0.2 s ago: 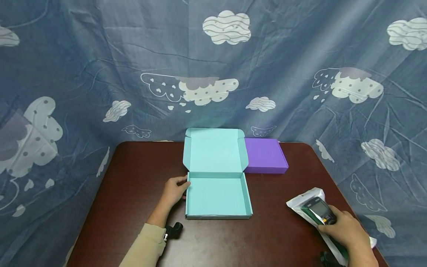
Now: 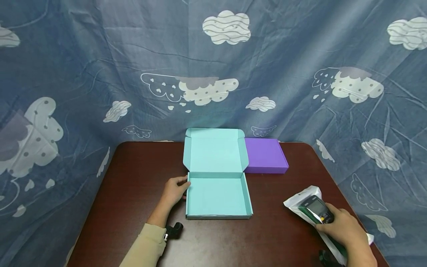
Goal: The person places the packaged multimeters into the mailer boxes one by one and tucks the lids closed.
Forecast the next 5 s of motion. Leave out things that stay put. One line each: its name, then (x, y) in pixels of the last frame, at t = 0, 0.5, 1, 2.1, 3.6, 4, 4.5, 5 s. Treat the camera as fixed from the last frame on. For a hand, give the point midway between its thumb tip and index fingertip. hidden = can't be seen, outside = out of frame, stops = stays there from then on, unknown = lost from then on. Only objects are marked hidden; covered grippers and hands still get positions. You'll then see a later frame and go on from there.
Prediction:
green multimeter in plastic pouch: (328, 222) (318, 218) (304, 212) (277, 202) (245, 194) (238, 193) (231, 194) (225, 194)
right hand: (332, 217) (324, 212) (310, 207) (280, 199) (250, 196) (243, 195) (236, 194) (229, 197)

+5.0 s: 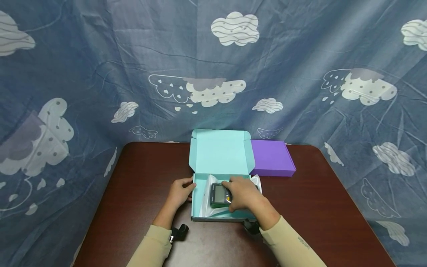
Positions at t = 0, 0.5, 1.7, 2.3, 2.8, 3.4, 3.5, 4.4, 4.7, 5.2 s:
green multimeter in plastic pouch: (231, 197) (227, 198) (228, 207) (225, 204) (224, 204) (230, 208) stops
left hand: (202, 182) (203, 184) (206, 191) (204, 188) (204, 188) (202, 176) (202, 172) (215, 160) (212, 161) (209, 165)
right hand: (235, 199) (229, 202) (230, 209) (229, 207) (229, 206) (241, 191) (249, 182) (260, 168) (263, 170) (269, 175)

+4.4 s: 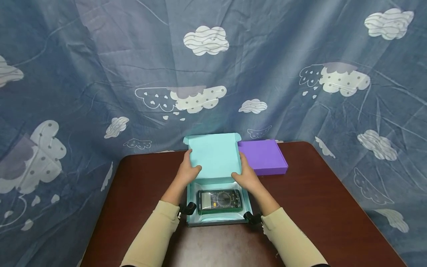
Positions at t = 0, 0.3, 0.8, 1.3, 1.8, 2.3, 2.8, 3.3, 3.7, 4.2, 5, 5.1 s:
light teal mailer box: (218, 189) (217, 189) (217, 189) (217, 190) (218, 194) (219, 199) (219, 201) (219, 201) (219, 204) stops
left hand: (203, 158) (200, 158) (196, 161) (187, 165) (186, 172) (187, 183) (194, 194) (194, 196) (195, 202) (196, 204) (194, 224) (194, 224)
right hand: (246, 163) (248, 164) (253, 168) (259, 170) (262, 174) (261, 182) (257, 190) (257, 193) (256, 200) (256, 204) (260, 218) (260, 218)

